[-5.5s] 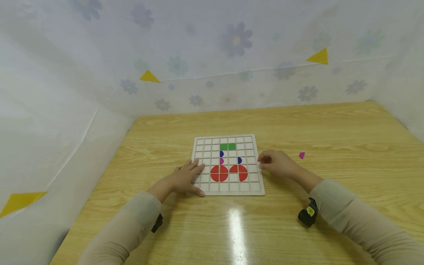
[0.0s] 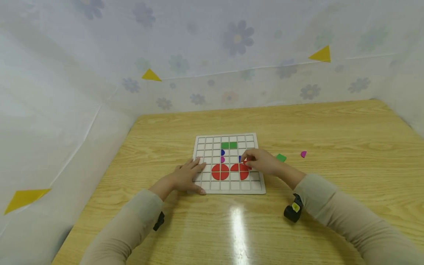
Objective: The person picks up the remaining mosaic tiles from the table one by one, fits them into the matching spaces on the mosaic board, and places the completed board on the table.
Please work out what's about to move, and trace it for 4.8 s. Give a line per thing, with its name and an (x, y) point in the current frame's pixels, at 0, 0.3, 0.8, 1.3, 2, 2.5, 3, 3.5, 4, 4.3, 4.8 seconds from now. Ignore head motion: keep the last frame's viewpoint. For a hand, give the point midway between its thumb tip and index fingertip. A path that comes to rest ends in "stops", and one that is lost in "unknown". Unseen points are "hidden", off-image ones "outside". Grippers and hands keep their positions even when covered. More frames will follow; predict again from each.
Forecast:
red quarter-circle tile: (245, 163) (243, 165) (238, 167) (235, 169) (235, 171) (235, 174) stops
right hand: (246, 163) (244, 164) (240, 166) (237, 170) (236, 172) (235, 173) (235, 174) (235, 174) (235, 175) (239, 173) (251, 169)

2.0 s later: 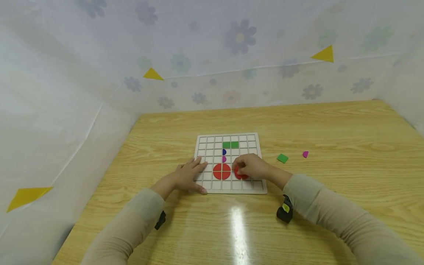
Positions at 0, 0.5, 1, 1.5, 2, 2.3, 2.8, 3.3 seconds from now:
right hand: (237, 172) (237, 172) (236, 173) (237, 174) (237, 174) (241, 173) (253, 168) (264, 165)

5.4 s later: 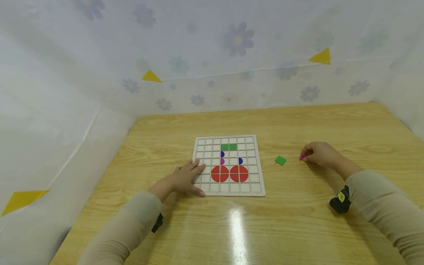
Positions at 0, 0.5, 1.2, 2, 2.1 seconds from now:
magenta semicircle tile: hidden (303, 158) (295, 156) (279, 157) (276, 156)

